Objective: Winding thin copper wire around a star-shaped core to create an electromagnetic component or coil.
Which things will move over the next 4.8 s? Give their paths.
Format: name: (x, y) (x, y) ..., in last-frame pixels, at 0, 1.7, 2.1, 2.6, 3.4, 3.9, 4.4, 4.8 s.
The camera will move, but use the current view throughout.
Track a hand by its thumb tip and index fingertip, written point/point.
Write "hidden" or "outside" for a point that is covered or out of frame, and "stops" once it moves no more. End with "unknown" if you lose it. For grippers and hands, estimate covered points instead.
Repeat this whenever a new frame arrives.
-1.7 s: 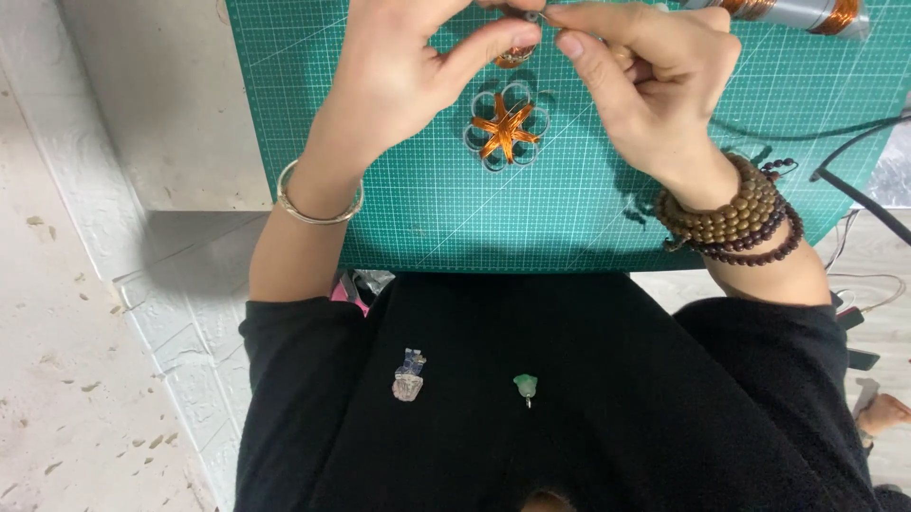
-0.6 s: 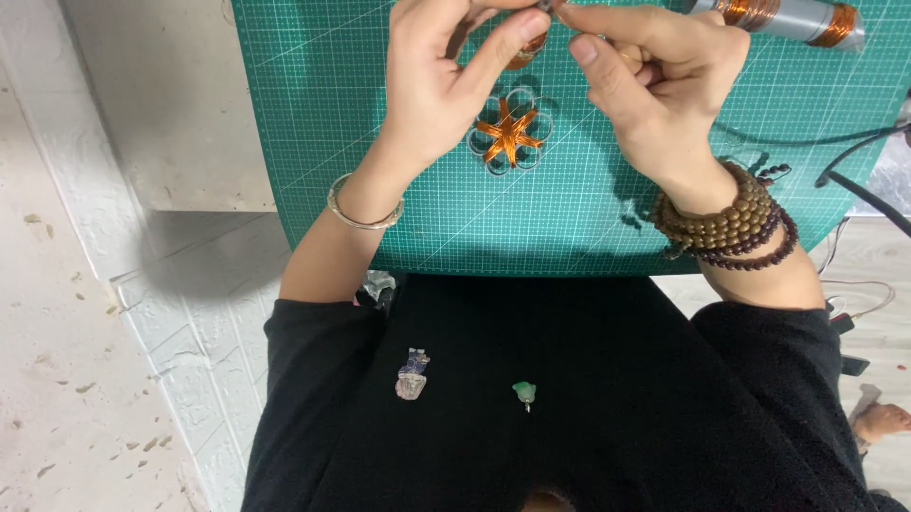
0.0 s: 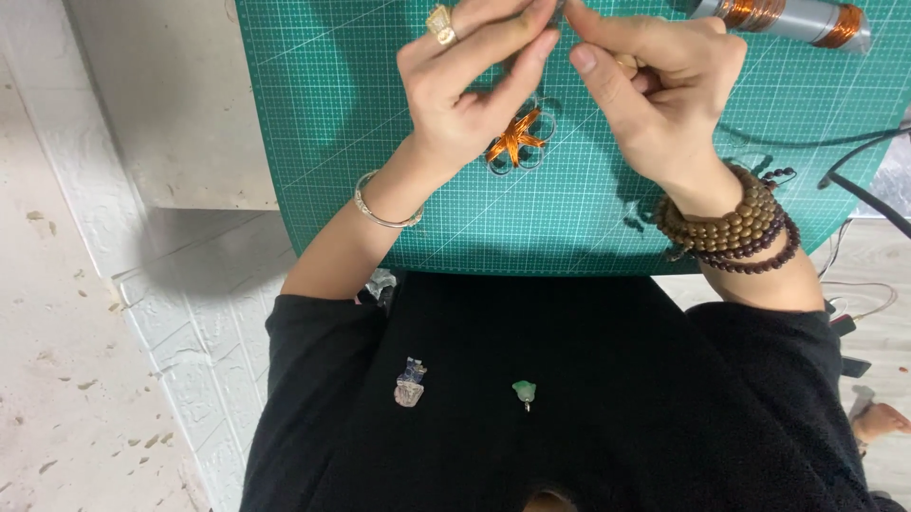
metal rod with copper windings: (538, 34) hidden (538, 46) (536, 54) (539, 49) (532, 42) (519, 31) (520, 25)
thin copper wire strand: hidden hidden hidden (554, 24) (564, 20) (570, 13) outside outside
right hand: (580, 45)/(574, 12) (579, 51)/(564, 28) (583, 51)/(568, 22) (580, 51)/(569, 27) (601, 45)/(582, 35) (601, 38)/(582, 23) (615, 14)/outside (607, 13)/outside

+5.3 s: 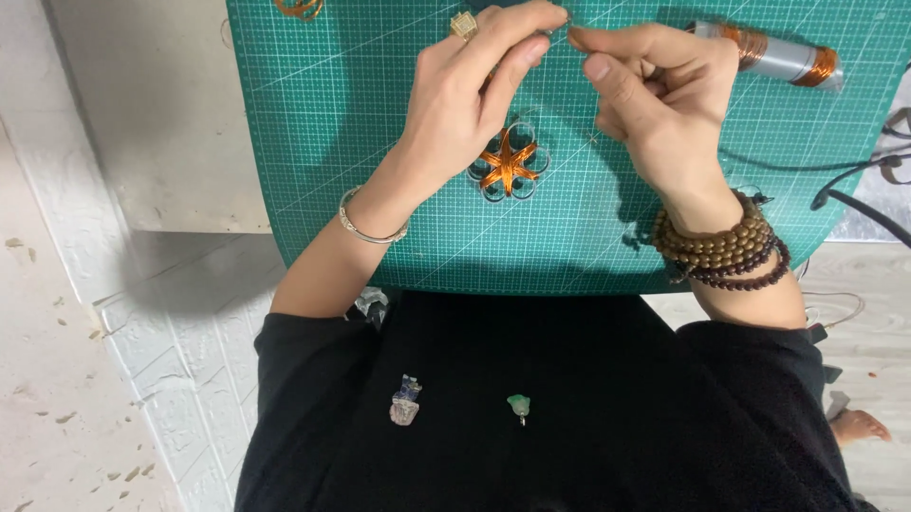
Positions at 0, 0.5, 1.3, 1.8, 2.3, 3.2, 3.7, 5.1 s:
metal rod with copper windings: (518, 60) (505, 91) (463, 139) (458, 155) (446, 125) (456, 161) (446, 139) (432, 162)
thin copper wire strand: (569, 26) (564, 70) (549, 131) (553, 150) (545, 120) (558, 141) (541, 138) (535, 158)
left hand: (537, 48)/(558, 16) (552, 70)/(544, 54) (555, 150)/(521, 143) (554, 165)/(521, 152) (527, 94)/(523, 96) (565, 165)/(540, 143) (550, 133)/(537, 84) (534, 164)/(498, 153)
right hand: (593, 60)/(575, 39) (577, 73)/(576, 66) (563, 118)/(557, 113) (570, 136)/(565, 138) (563, 137)/(554, 130) (569, 124)/(568, 133) (550, 142)/(555, 154) (535, 162)/(535, 171)

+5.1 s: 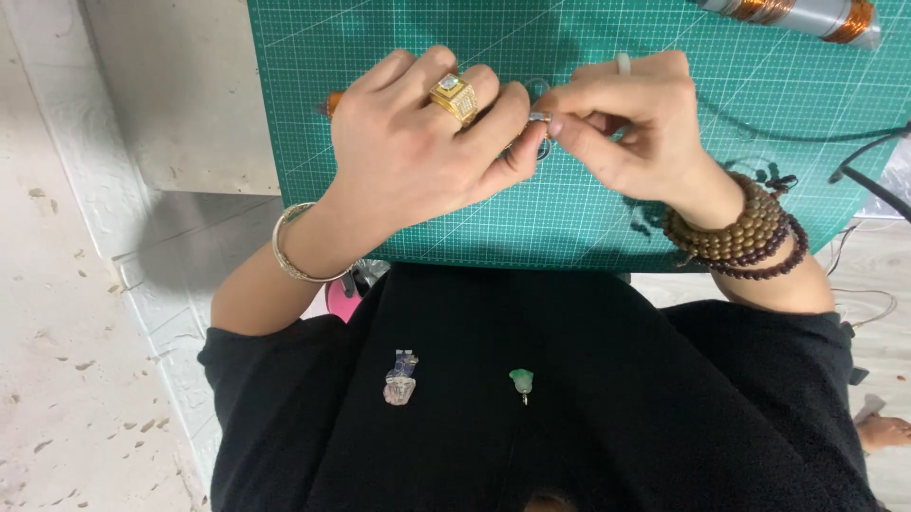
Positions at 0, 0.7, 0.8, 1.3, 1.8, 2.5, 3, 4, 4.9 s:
metal rod with copper windings: (436, 111) (455, 99) (454, 90) (429, 101) (440, 117) (449, 116) (440, 115) (478, 118) (454, 117)
thin copper wire strand: (542, 112) (545, 100) (540, 89) (531, 104) (546, 108) (557, 108) (550, 101) (569, 101) (567, 97)
left hand: (540, 113)/(503, 103) (504, 64)/(531, 78) (525, 70)/(519, 69) (522, 86)/(487, 98) (534, 111)/(502, 94) (543, 102)/(523, 88) (542, 100)/(504, 83) (526, 84)/(552, 103) (563, 109)/(533, 85)
right hand: (542, 115)/(542, 127) (554, 109)/(544, 107) (554, 110)/(542, 105) (539, 121)/(535, 122) (567, 112)/(558, 99) (552, 109)/(553, 119) (565, 98)/(561, 92) (563, 104)/(559, 107) (581, 93)/(573, 86)

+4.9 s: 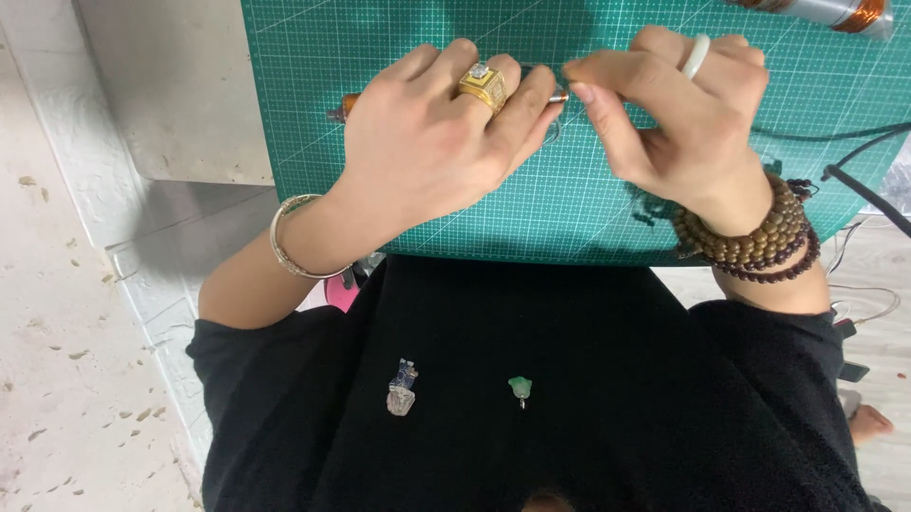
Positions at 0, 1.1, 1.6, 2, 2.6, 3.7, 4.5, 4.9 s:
metal rod with copper windings: (450, 105) (485, 87) (490, 68) (493, 60) (485, 56) (507, 41) outside outside
thin copper wire strand: (567, 85) (538, 68) (531, 63) (534, 52) (542, 47) (565, 25) outside outside
left hand: (563, 98)/(531, 72) (514, 63)/(534, 43) (515, 49)/(507, 70) (522, 33)/(520, 65) (518, 31)/(531, 62) (548, 18)/(560, 26) outside outside
right hand: (582, 81)/(573, 73) (557, 81)/(547, 90) (551, 77)/(542, 84) (555, 64)/(545, 70) (562, 56)/(553, 63) (579, 48)/(580, 32) outside outside

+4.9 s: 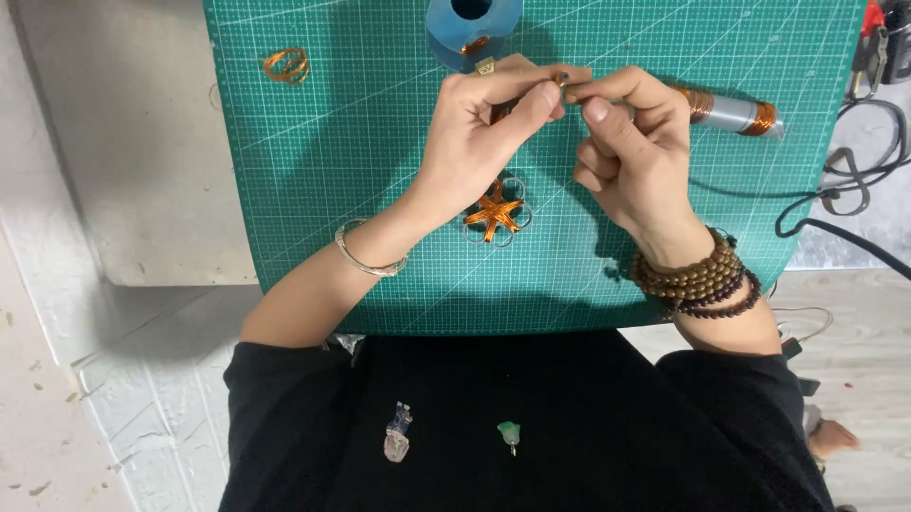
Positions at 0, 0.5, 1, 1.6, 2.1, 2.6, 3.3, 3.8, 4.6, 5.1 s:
metal rod with copper windings: (518, 104) (523, 89) (535, 102) (539, 111) (539, 110) (541, 111) (512, 105) (482, 120) (488, 131) (525, 136)
thin copper wire strand: (564, 87) (567, 69) (565, 66) (567, 80) (569, 80) (570, 80) (563, 88) (567, 109) (571, 128) (578, 122)
left hand: (558, 93)/(582, 76) (560, 77)/(582, 63) (550, 71)/(580, 65) (561, 75)/(556, 95) (560, 69)/(567, 94) (562, 73)/(564, 97) (551, 82)/(550, 75) (561, 114)/(549, 96) (572, 129)/(560, 110) (574, 132)/(567, 123)
right hand: (594, 102)/(574, 106) (598, 85)/(579, 84) (595, 81)/(575, 84) (593, 90)/(575, 90) (595, 87)/(577, 87) (598, 88)/(580, 87) (574, 100)/(574, 101) (573, 100)/(576, 103) (571, 107)/(582, 117) (577, 105)/(583, 114)

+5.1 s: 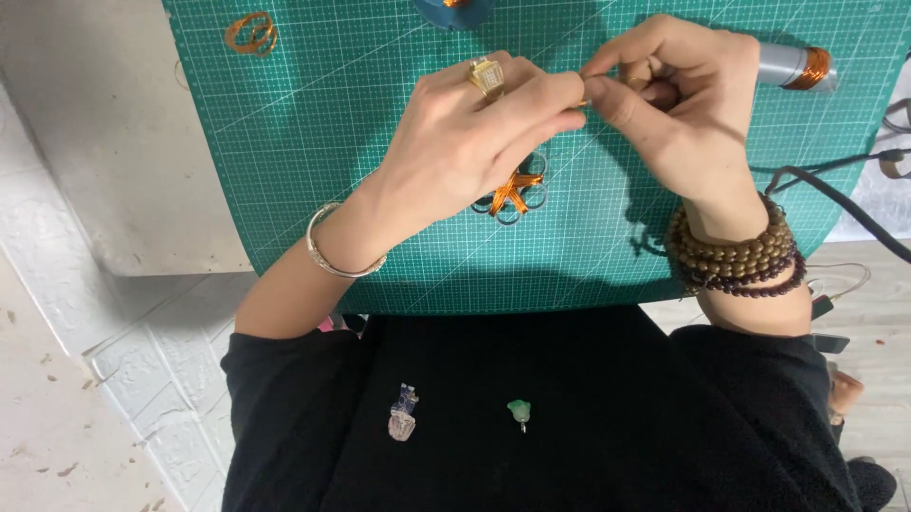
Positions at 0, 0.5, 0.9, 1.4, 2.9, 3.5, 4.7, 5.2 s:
metal rod with copper windings: (520, 115) (508, 93) (507, 98) (517, 112) (536, 89) (524, 82) (531, 102) (528, 93)
thin copper wire strand: (585, 91) (574, 76) (570, 77) (557, 81) (564, 47) (572, 51) (565, 51) (557, 56)
left hand: (578, 108)/(569, 99) (566, 90)/(553, 68) (554, 81)/(561, 83) (541, 77)/(552, 107) (544, 57)/(566, 68) (561, 72)/(561, 68) (548, 56)/(572, 83) (547, 54)/(546, 108)
right hand: (584, 71)/(592, 81) (585, 75)/(590, 81) (584, 75)/(581, 82) (575, 89)/(568, 89) (588, 53)/(570, 53) (593, 54)/(575, 48) (597, 56)/(575, 55) (585, 71)/(564, 62)

